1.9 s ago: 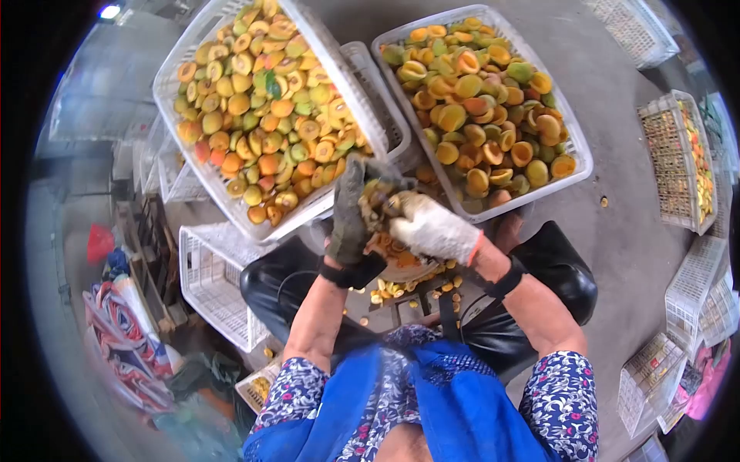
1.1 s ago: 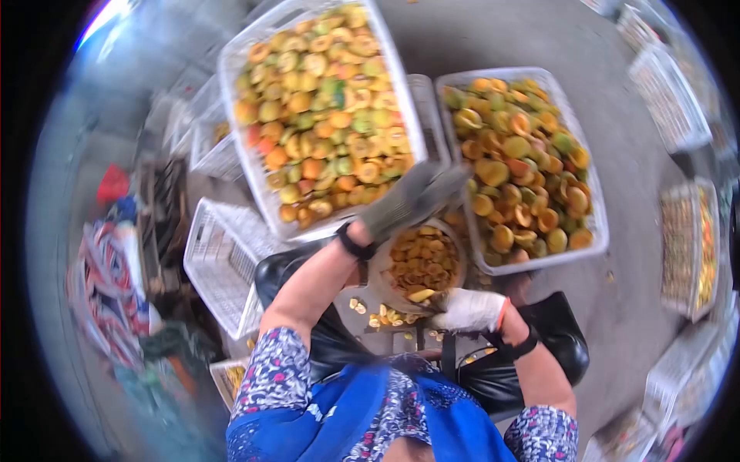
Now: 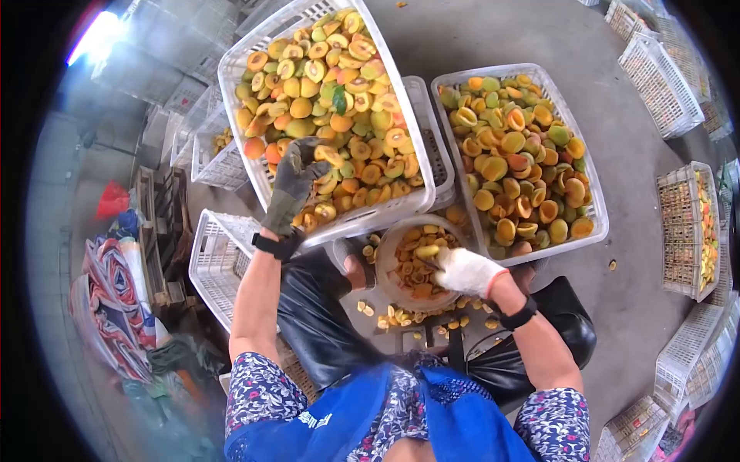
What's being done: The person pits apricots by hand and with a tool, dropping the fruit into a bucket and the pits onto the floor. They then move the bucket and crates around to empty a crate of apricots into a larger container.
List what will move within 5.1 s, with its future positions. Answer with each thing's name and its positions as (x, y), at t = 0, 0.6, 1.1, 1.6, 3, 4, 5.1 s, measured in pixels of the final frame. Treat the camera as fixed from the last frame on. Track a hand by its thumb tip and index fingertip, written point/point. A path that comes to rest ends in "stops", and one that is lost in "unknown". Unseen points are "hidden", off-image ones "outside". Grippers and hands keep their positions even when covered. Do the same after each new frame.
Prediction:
wooden-handled pitting tool: (432, 263) (432, 256) (428, 234) (430, 241) hidden (441, 233) (453, 245)
apricot half: (328, 155) (380, 208) (417, 223) (422, 227) hidden hidden hidden
apricot half: hidden hidden hidden hidden hidden (430, 216) (445, 234)
left hand: (330, 165)/(316, 143) (370, 196)/(384, 183) (405, 207)/(428, 203) (407, 206)/(431, 209) (370, 180)/(362, 165) (411, 187)/(440, 197) (436, 201)/(458, 222)
right hand: (437, 274)/(434, 266) (434, 271)/(432, 255) (437, 260)/(435, 249) (430, 265)/(426, 253) (456, 278)/(458, 276) (446, 250)/(446, 236) (449, 263)/(453, 259)

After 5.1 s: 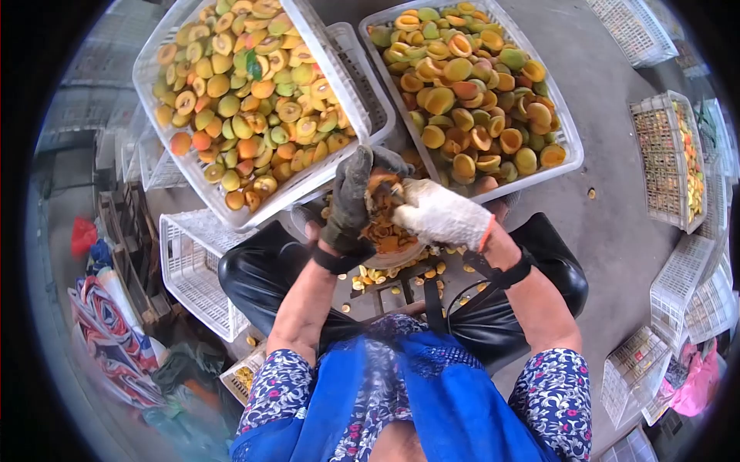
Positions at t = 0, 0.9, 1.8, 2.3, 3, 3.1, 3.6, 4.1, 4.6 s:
wooden-handled pitting tool: (399, 194) hidden hidden hidden hidden hidden (596, 312) (448, 321) hidden
left hand: (363, 149)/(396, 167) (490, 111)/(491, 75) (501, 20)/(491, 4) (488, 44)/(491, 18) (521, 105)/(530, 95) (536, 78)/(541, 72) (251, 239)/(257, 201) (292, 290)/(296, 251) (385, 230)/(399, 193)
right hand: (397, 216)/(402, 210) (425, 247)/(422, 243) (448, 230)/(448, 226) (451, 228)/(450, 220) (438, 218)/(440, 214) (465, 197)/(469, 190) (590, 299)/(585, 303) (479, 324)/(477, 323) (599, 322)/(598, 319)

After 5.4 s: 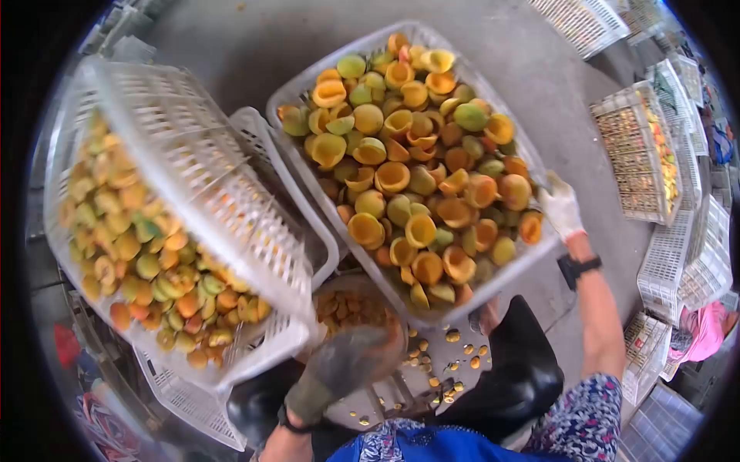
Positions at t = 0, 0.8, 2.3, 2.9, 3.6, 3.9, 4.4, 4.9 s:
left hand: (380, 356)/(387, 334) (372, 310)/(369, 293) (441, 56)/(437, 31) (439, 46)/(434, 33) (421, 24)/(421, 8) (429, 26)/(421, 7) (358, 76)/(349, 52) (436, 100)/(426, 76)
right hand: (540, 188)/(542, 176) (547, 192)/(546, 185) (479, 83)/(493, 91) (481, 90)/(492, 93) (478, 88)/(492, 93) stops

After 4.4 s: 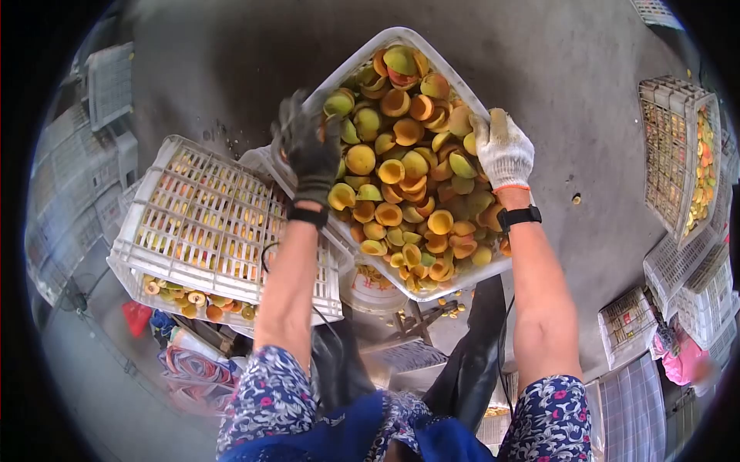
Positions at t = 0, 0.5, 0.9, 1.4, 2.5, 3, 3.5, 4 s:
left hand: (343, 124)/(326, 99) (427, 139)/(416, 110) (477, 158)/(467, 126) (457, 224)/(447, 196) (408, 200)/(393, 178) (381, 206)/(372, 186) (414, 161)/(404, 137) (412, 160)/(404, 136)
right hand: (475, 120)/(493, 126) (476, 117)/(494, 125) (477, 119)/(494, 124) (468, 203)/(470, 188) (419, 249)/(421, 223) (388, 271)/(386, 254) (452, 226)/(453, 206) (495, 207)/(490, 192)

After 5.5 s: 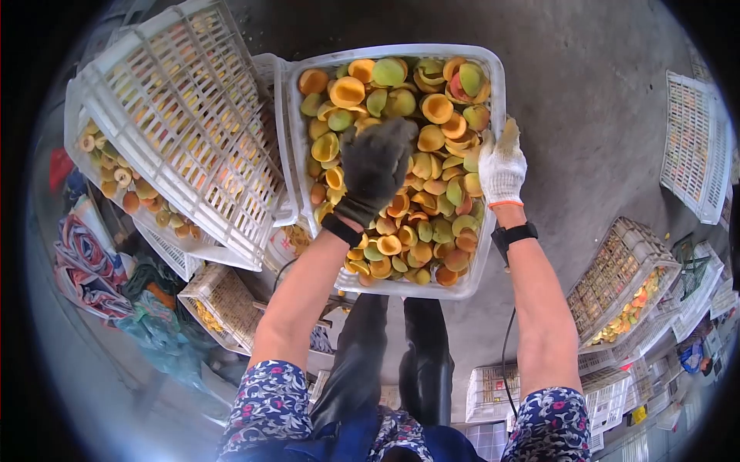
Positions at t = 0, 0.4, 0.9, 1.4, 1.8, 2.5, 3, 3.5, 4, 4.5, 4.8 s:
left hand: (410, 154)/(412, 127) (389, 83)/(386, 63) (335, 50)/(314, 34) (349, 135)/(323, 116) (377, 140)/(366, 114) (451, 292)/(443, 275) (448, 237)/(426, 224) (372, 206)/(353, 193) (373, 208)/(353, 194) (345, 202)/(318, 183) (344, 202)/(317, 184)
right hand: (488, 134)/(504, 123) (489, 133)/(507, 120) (487, 134)/(504, 120) (484, 133)/(504, 119) (483, 131)/(504, 117) (484, 134)/(505, 121) (484, 131)/(502, 121) (483, 135)/(502, 123) (415, 214)/(414, 186) (322, 177)/(310, 162) (318, 153)/(316, 127)

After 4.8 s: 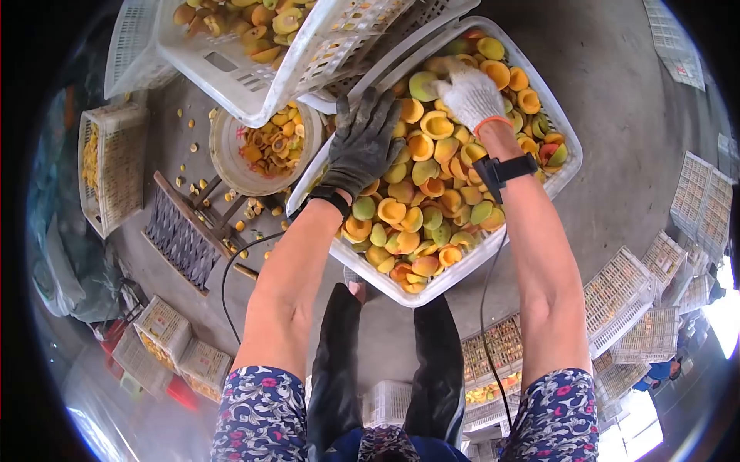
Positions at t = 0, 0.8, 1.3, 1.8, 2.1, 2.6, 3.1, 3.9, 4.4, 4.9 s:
wooden-handled pitting tool: (245, 271) (245, 271) (245, 271) (245, 271) (245, 271) (245, 271) (245, 271) (245, 271) (239, 264) (217, 243)
left hand: (400, 142)/(397, 104) (401, 193)/(394, 158) (324, 239)/(310, 221) (341, 234)/(341, 240) (324, 236)/(319, 239) (328, 243)/(302, 236) (308, 223)/(311, 219) (268, 241)/(269, 246) (240, 269)/(235, 276) (237, 253)/(230, 257)
right hand: (432, 83)/(446, 66) (423, 197)/(441, 167) (376, 218)/(385, 189) (448, 200)/(452, 179) (529, 87)/(534, 75) (538, 74)/(546, 71) (544, 92)/(552, 88) (570, 82)/(577, 70) (570, 83)/(577, 72) (556, 83)/(563, 72)

